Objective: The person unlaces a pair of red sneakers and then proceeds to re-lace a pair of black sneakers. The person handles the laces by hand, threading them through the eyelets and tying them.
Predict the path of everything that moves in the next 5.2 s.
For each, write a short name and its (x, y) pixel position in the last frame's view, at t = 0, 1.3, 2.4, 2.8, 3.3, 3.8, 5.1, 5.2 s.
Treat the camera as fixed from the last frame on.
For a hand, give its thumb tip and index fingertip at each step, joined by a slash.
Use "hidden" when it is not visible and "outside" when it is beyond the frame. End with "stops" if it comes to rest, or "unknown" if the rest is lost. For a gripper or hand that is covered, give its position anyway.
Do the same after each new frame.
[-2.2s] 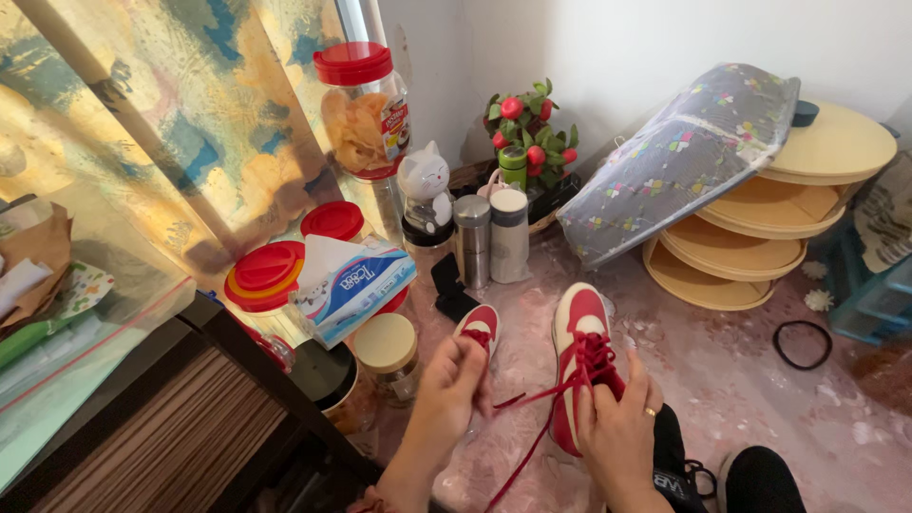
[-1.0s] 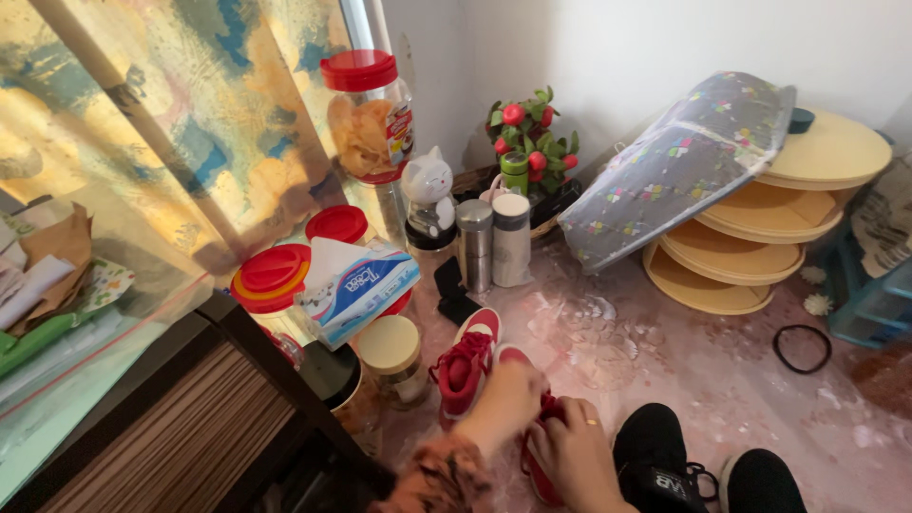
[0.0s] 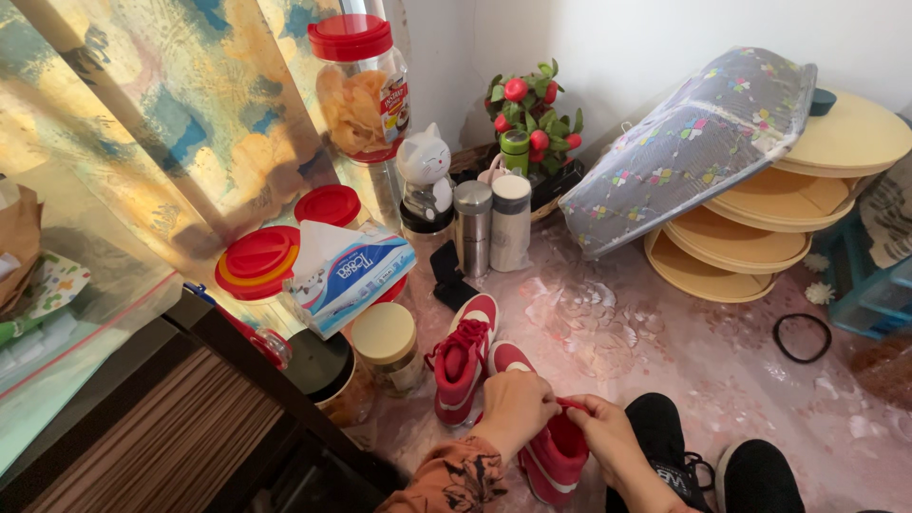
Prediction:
red and white sneaker: (546, 435) (548, 417) (549, 388) (577, 360) (659, 370) (689, 389) (551, 412) (552, 415)
red shoelace: (560, 402) (559, 391) (609, 396) (574, 345) (654, 347) (695, 362) (545, 398) (543, 402)
left hand: (555, 409)/(547, 403) (563, 412)/(560, 404) (513, 386)/(520, 350) (545, 363)/(548, 344) (604, 361)/(610, 346) (669, 404)/(676, 377) (513, 400)/(513, 396) (488, 396)/(496, 394)
right hand: (570, 410)/(559, 405) (577, 409)/(576, 411) (773, 364)/(769, 354) (582, 370)/(577, 365) (623, 364)/(622, 359) (681, 387)/(680, 379) (560, 411)/(568, 413) (565, 414)/(571, 416)

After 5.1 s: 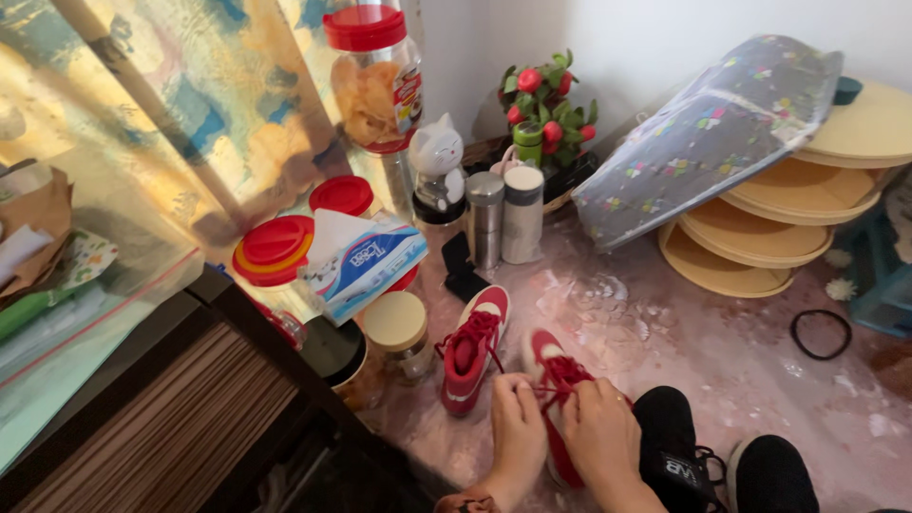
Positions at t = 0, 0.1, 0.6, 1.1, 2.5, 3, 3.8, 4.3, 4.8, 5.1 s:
red and white sneaker: (561, 396) (563, 399) (567, 391) (570, 401) (603, 350) (596, 360) (577, 387) (545, 404) stops
red shoelace: (556, 382) (554, 386) (555, 387) (561, 386) (597, 303) (600, 312) (595, 342) (569, 356) (548, 368) (549, 374)
left hand: (524, 383)/(524, 380) (499, 379)/(508, 378) (529, 447)/(533, 462) (519, 350)/(527, 360) (607, 319)/(598, 321) (605, 335)/(597, 332) (588, 365)/(574, 348) (569, 400)/(566, 396) (563, 400)/(563, 392) (582, 401)/(565, 402)
right hand: (571, 395)/(579, 397) (575, 398)/(582, 400) (569, 413)/(577, 405) (595, 406)/(602, 392) (644, 308)/(633, 311) (637, 313)/(625, 317) (614, 339)/(592, 351) (578, 395)/(574, 395) (579, 397)/(578, 399) (586, 398)/(580, 401)

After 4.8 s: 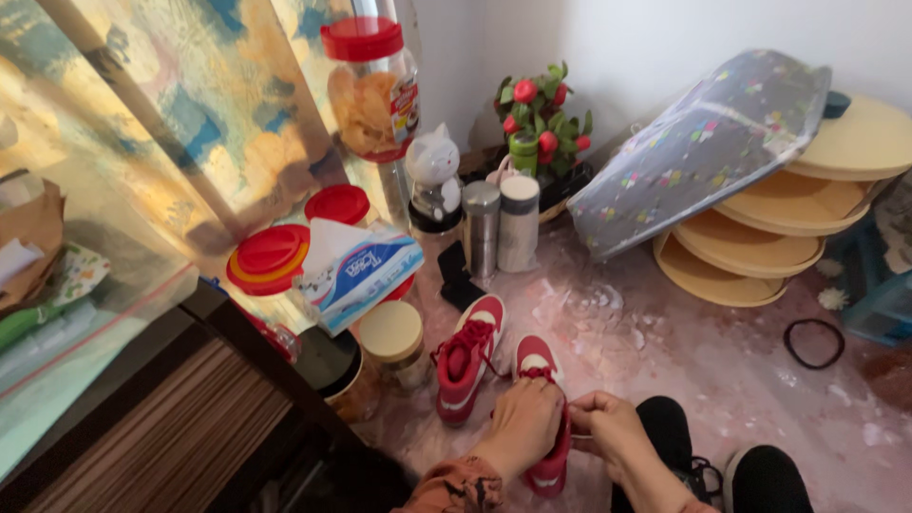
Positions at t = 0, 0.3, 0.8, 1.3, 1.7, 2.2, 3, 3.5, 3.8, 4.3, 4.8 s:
red and white sneaker: (542, 410) (541, 412) (548, 388) (521, 381) (515, 394) stops
red shoelace: (542, 378) (543, 383) (579, 381) (562, 406) (525, 377) stops
black sneaker: (665, 449) (665, 449) (665, 449) (665, 449) (665, 449) (676, 473) outside (710, 509) (663, 474) outside outside
black sneaker: (768, 480) (768, 480) (768, 480) (768, 480) (768, 480) (768, 480) (768, 480) outside outside outside outside
black shoelace: (704, 476) (704, 476) (704, 476) (704, 476) (704, 476) (700, 483) outside outside outside (752, 505) (745, 408)
left hand: (555, 409)/(555, 402) (574, 411)/(557, 412) (535, 388)/(527, 388) (534, 386)/(529, 373) (670, 501)/(670, 511) (651, 475)/(670, 495) outside outside outside/(702, 510) (754, 480)/(743, 492) (698, 393)/(700, 401)
right hand: (572, 406)/(571, 409) (579, 408)/(573, 411) (665, 358)/(656, 367) (665, 392)/(648, 392) (782, 506)/(758, 496) outside/(678, 493) outside outside/(781, 480) outside outside/(750, 496) (783, 474)/(766, 442)

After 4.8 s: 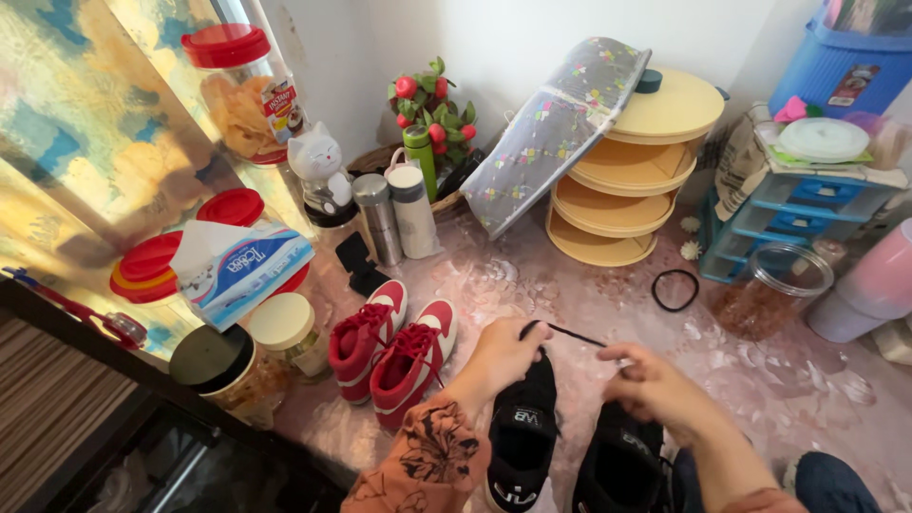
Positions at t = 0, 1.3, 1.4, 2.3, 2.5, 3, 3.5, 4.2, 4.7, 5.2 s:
black sneaker: (523, 427) (523, 427) (523, 427) (520, 423) (525, 424) (522, 435) (517, 427) (519, 395) (523, 401) (526, 405)
black shoelace: (567, 333) (559, 369) (560, 378) (619, 373) (597, 368) (588, 358) (570, 378) (558, 387) (557, 378) (552, 389)
left hand: (542, 329)/(548, 337) (563, 382)/(541, 369) (546, 370)/(532, 372) (518, 407)/(495, 384) (525, 403)/(505, 383) (522, 409)/(508, 393) (496, 383)/(491, 389) (485, 362)/(484, 361) (492, 367)/(489, 365) (500, 373)/(495, 370)
right hand: (612, 387)/(603, 364) (564, 395)/(556, 382) (576, 388)/(568, 381) (720, 268)/(705, 255) (544, 349)/(537, 338) (545, 387)/(540, 387) (560, 379)/(556, 377) (565, 368)/(559, 358) (562, 387)/(562, 377) (560, 389)/(558, 384)

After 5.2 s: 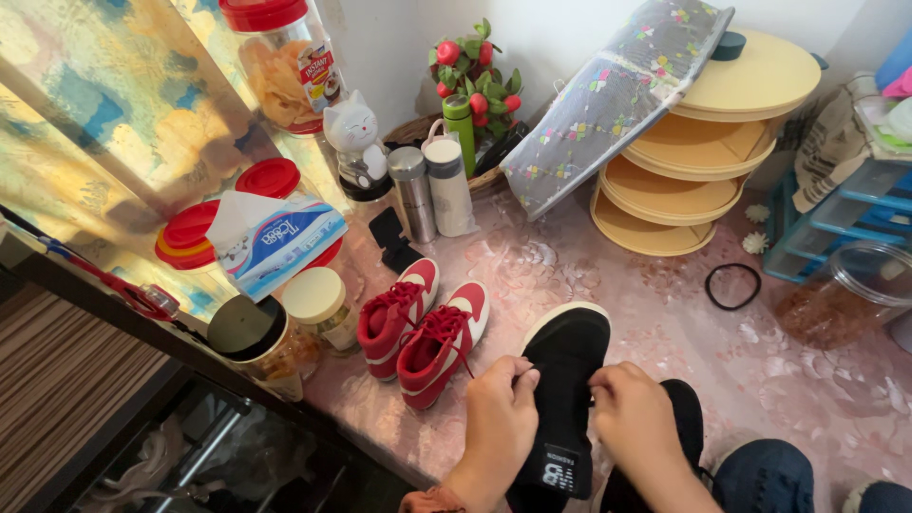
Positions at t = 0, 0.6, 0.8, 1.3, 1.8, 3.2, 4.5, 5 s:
black sneaker: (560, 406) (539, 413) (541, 420) (539, 423) (527, 421) (524, 412) (532, 391) (537, 385)
black shoelace: (590, 392) (570, 431) (571, 431) (573, 430) (607, 405) (610, 400) (508, 364) (451, 320)
left hand: (534, 370)/(529, 367) (530, 383)/(533, 368) (550, 383)/(558, 382) (552, 385)/(550, 384) (521, 344)/(523, 340) (522, 378)/(522, 379) (466, 336)/(470, 338) (316, 238)/(326, 239)
right hand: (599, 391)/(597, 385) (572, 394)/(567, 391) (572, 396)/(568, 394) (567, 392)/(578, 386) (555, 379)/(551, 351) (537, 378)/(541, 376) (572, 446)/(561, 392) (573, 451)/(560, 390)

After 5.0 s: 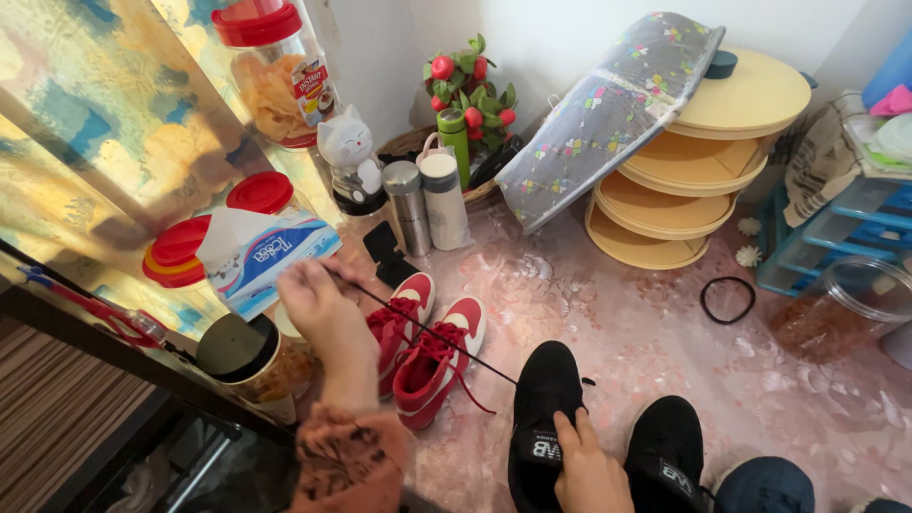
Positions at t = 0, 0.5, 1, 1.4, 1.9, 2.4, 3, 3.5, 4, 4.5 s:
black sneaker: (547, 425) (554, 453) (554, 453) (554, 453) (554, 453) (554, 453) (554, 453) (554, 453) (550, 424) (554, 422)
black shoelace: (449, 342) (574, 399) (574, 414) (596, 367) (594, 315) (592, 309) (596, 309) (579, 336) (573, 293) (575, 301)
left hand: (309, 260)/(318, 261) (567, 249)/(571, 246) (627, 261)/(636, 251) (610, 256)/(616, 247) (600, 226)/(607, 222) (585, 242)/(589, 238) (558, 266)/(563, 262) (588, 283)/(566, 263) (547, 398)/(530, 384) (545, 377)/(542, 371)
right hand: (574, 470)/(559, 407) (590, 382)/(580, 352) (581, 395)/(579, 373) (597, 307)/(594, 319) (636, 245)/(633, 270) (609, 248)/(620, 238) (653, 275)/(631, 261) (604, 305)/(593, 286) (605, 226)/(601, 216) (607, 248)/(603, 235)

